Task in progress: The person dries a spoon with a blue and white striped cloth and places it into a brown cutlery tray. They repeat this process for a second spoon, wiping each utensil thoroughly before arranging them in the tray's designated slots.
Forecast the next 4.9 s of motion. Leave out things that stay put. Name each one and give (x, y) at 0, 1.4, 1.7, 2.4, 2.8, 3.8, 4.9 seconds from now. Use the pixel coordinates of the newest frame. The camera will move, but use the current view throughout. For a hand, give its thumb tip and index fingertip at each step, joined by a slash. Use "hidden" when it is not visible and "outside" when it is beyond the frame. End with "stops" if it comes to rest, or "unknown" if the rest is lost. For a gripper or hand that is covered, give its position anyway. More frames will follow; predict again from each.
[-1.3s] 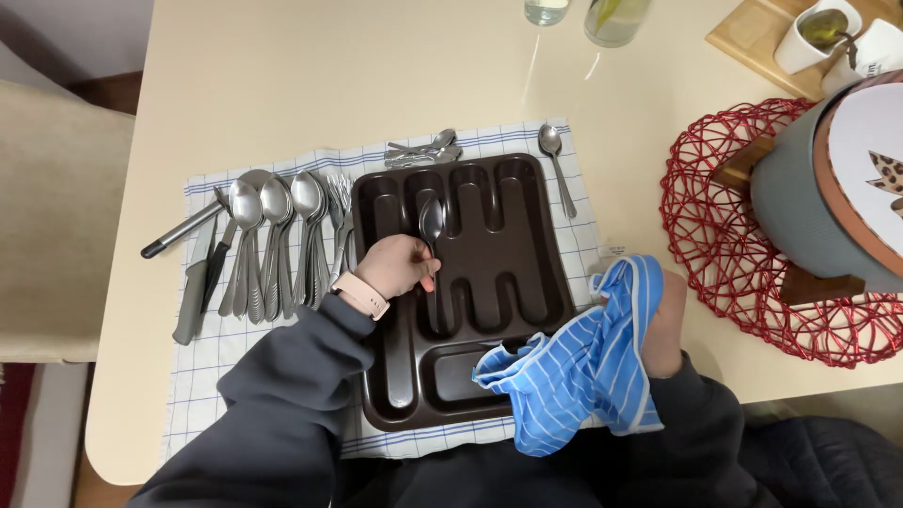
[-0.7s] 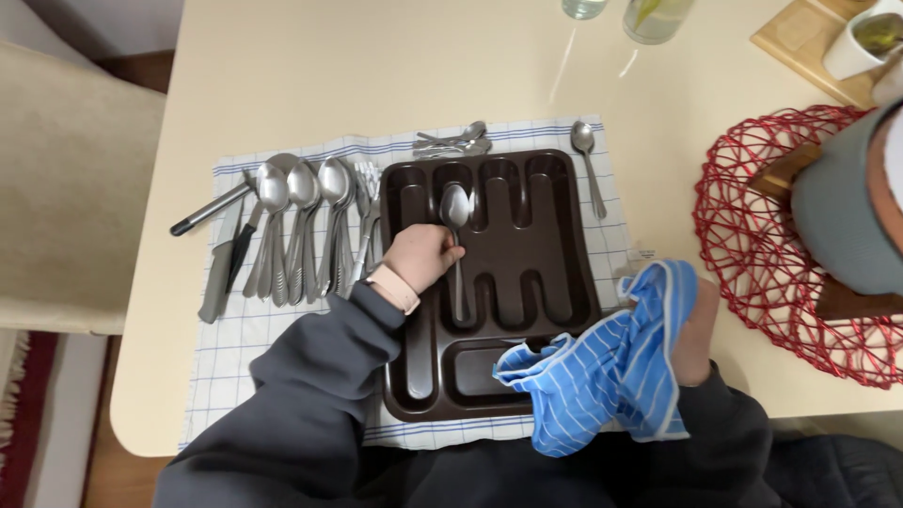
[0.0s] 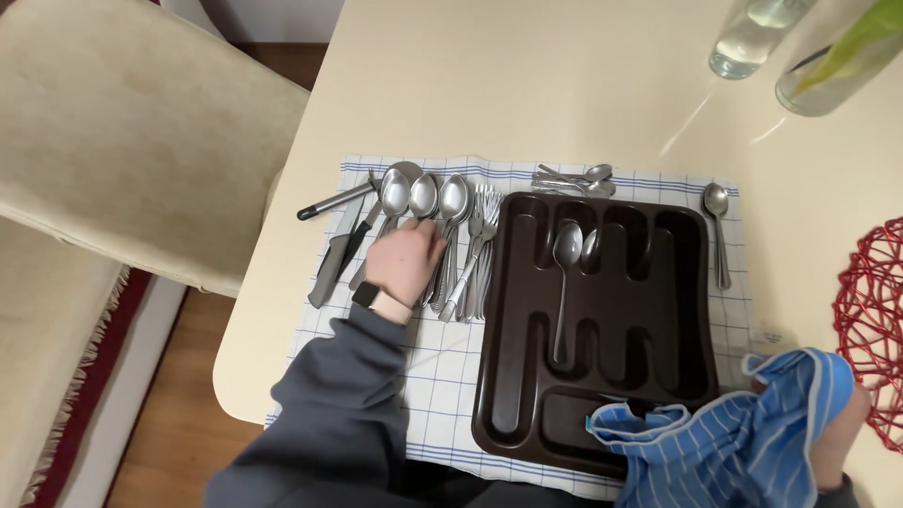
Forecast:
steel tablespoon: hidden (434, 242) (426, 256) (549, 348) (621, 407) (604, 407) (605, 407)
blue and white striped cloth: (722, 440) hidden (720, 451) (664, 479) (687, 462) (647, 449) (649, 442)
left hand: (443, 245)/(430, 242) (439, 251)/(427, 256) (417, 271)/(423, 280) (553, 365)/(563, 367) (606, 420)/(608, 426) (599, 422)/(596, 428) (590, 420)/(589, 429)

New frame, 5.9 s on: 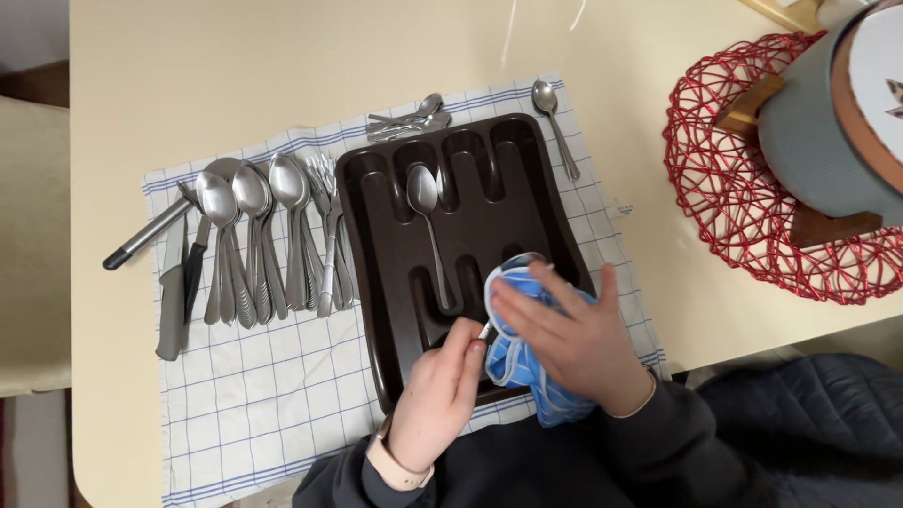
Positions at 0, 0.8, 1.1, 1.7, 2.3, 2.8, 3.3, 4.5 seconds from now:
right hand: (528, 320)/(493, 295) (532, 302)/(506, 289) (524, 300)/(506, 291) (535, 319)/(498, 307) (566, 311)/(524, 278) (532, 326)/(504, 304) (541, 326)/(507, 308) (563, 338)/(519, 306)

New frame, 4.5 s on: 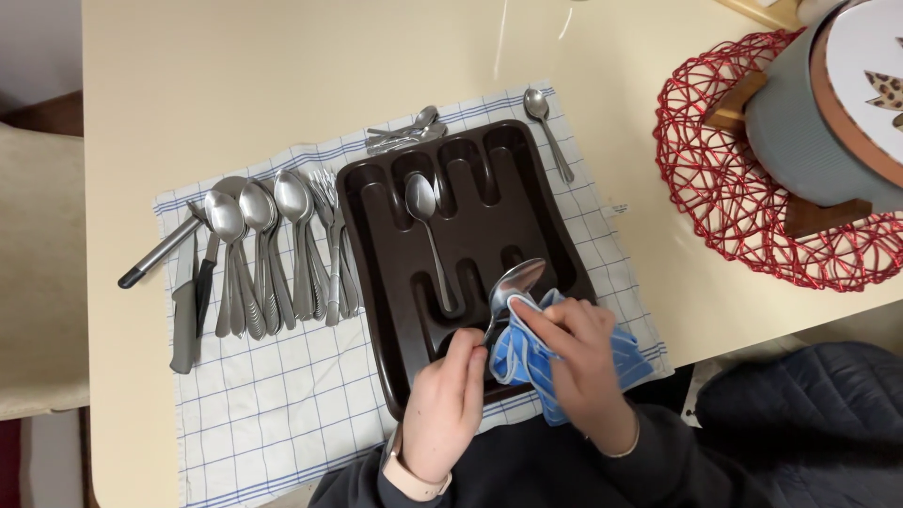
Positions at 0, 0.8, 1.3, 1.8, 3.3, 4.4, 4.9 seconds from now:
left hand: (479, 353)/(485, 351) (489, 357)/(493, 363) (483, 353)/(489, 363) (482, 352)/(486, 362) (495, 351)/(498, 359) (482, 337)/(472, 335) (482, 337)/(472, 340)
right hand: (562, 332)/(517, 302) (571, 317)/(529, 291) (558, 311)/(518, 305) (570, 299)/(530, 279) (607, 309)/(553, 279) (542, 336)/(501, 302) (526, 321)/(512, 277)

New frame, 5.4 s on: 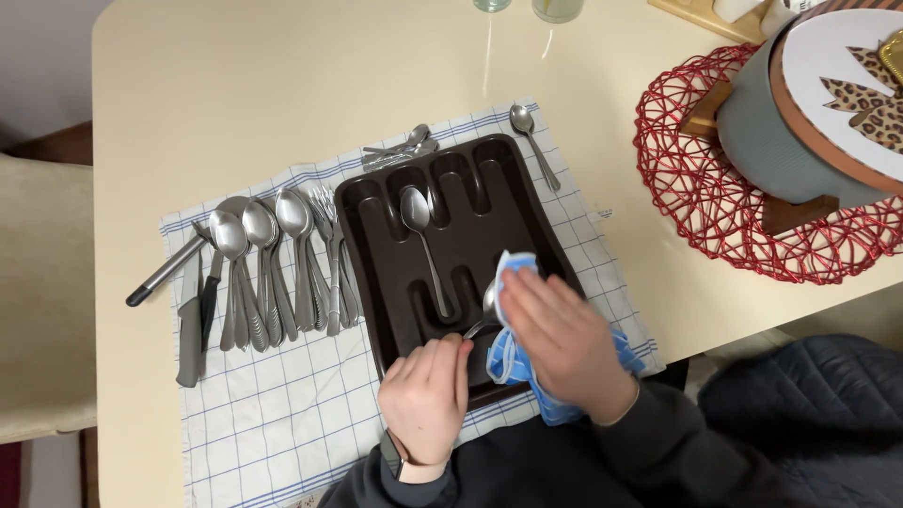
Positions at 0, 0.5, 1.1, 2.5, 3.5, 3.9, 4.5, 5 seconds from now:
steel tablespoon: (471, 332) (485, 332) (486, 346) (481, 359) (483, 353) (484, 355) (480, 346) (478, 343)
blue and white striped cloth: (533, 347) (537, 366) (548, 372) (553, 367) (543, 373) (543, 377) (545, 366) (545, 365)
left hand: (467, 341)/(460, 347) (473, 349)/(467, 335) (464, 353)/(460, 343) (469, 365)/(466, 372) (474, 364)/(469, 372) (478, 363)/(472, 370) (470, 357)/(467, 367) (469, 357)/(466, 365)
right hand: (522, 328)/(501, 295) (507, 388)/(489, 302) (500, 362)/(499, 344) (548, 313)/(539, 307) (533, 327)/(533, 318) (516, 336)/(527, 333) (536, 300)/(534, 286) (512, 338)/(500, 326)

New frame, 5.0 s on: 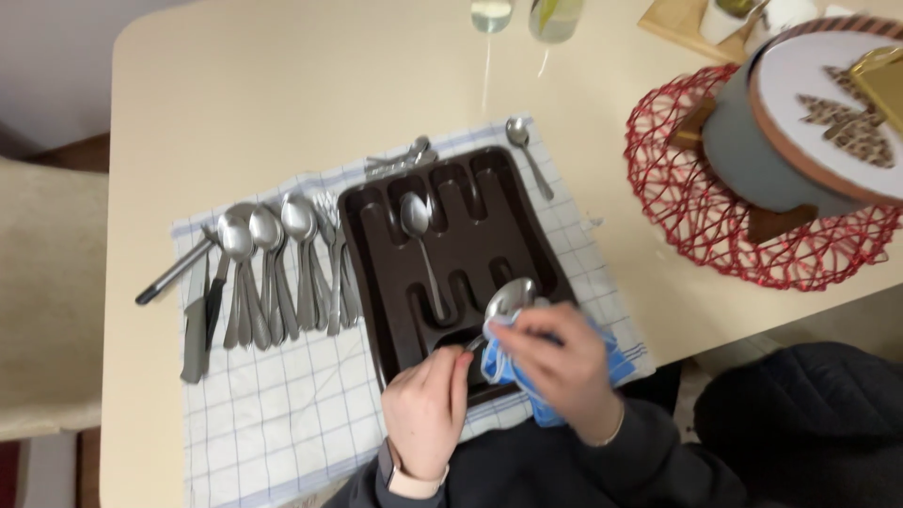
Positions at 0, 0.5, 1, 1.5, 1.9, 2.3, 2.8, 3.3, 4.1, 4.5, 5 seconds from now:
steel tablespoon: (474, 343) (471, 344) (467, 354) (477, 364) (449, 337) (474, 355) (471, 356) (467, 356) (459, 351) (466, 344) (467, 343)
left hand: (465, 355)/(462, 364) (462, 357)/(462, 364) (447, 357)/(442, 364) (452, 368)/(452, 358) (445, 352)/(437, 362) (472, 364)/(455, 373) (469, 363)/(453, 372) (467, 363)/(448, 370) (438, 362)/(437, 357) (447, 355)/(439, 350) (449, 355)/(441, 348)
right hand: (505, 336)/(494, 324) (504, 339)/(489, 323) (521, 310)/(516, 301) (542, 329)/(568, 340) (531, 323)/(539, 322) (517, 319)/(516, 311) (491, 350)/(487, 342) (498, 341)/(493, 333) (492, 347)/(487, 346) (499, 333)/(498, 335) (527, 313)/(527, 314)

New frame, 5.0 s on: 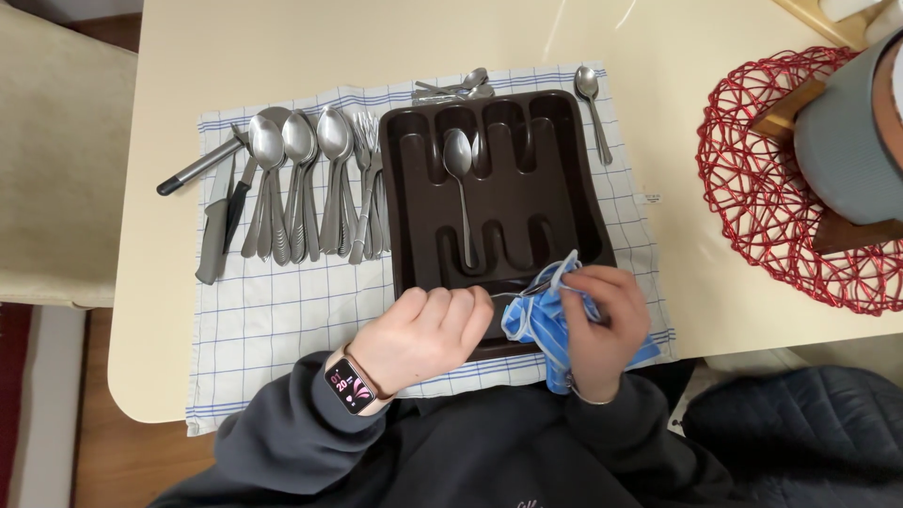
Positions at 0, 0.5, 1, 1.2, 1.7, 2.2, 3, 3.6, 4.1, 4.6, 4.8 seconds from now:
steel tablespoon: (499, 295) (491, 300) (491, 310) (484, 315) (501, 329) (508, 342) (520, 310) (519, 316) (517, 310) (506, 307) (509, 309)
blue and white striped cloth: (557, 322) (558, 316) (554, 309) (564, 308) (571, 329) (575, 343) (574, 324) (570, 327) (571, 324) (568, 320) (561, 325)
left hand: (478, 303)/(470, 294) (482, 308)/(472, 322) (480, 317)/(475, 323) (474, 320)/(468, 332) (490, 334)/(477, 349) (490, 341)/(480, 370) (510, 324)/(511, 351) (511, 332)/(505, 357) (512, 327)/(502, 355) (498, 318)/(498, 347) (501, 323)/(494, 353)
right hand: (563, 277)/(565, 278) (531, 297)/(536, 282) (507, 308)/(514, 272) (494, 340)/(499, 304) (523, 308)/(502, 296) (553, 353)/(534, 311) (531, 278)/(536, 257) (560, 283)/(554, 270) (549, 277)/(544, 253) (537, 294)/(519, 277) (559, 280)/(549, 249)

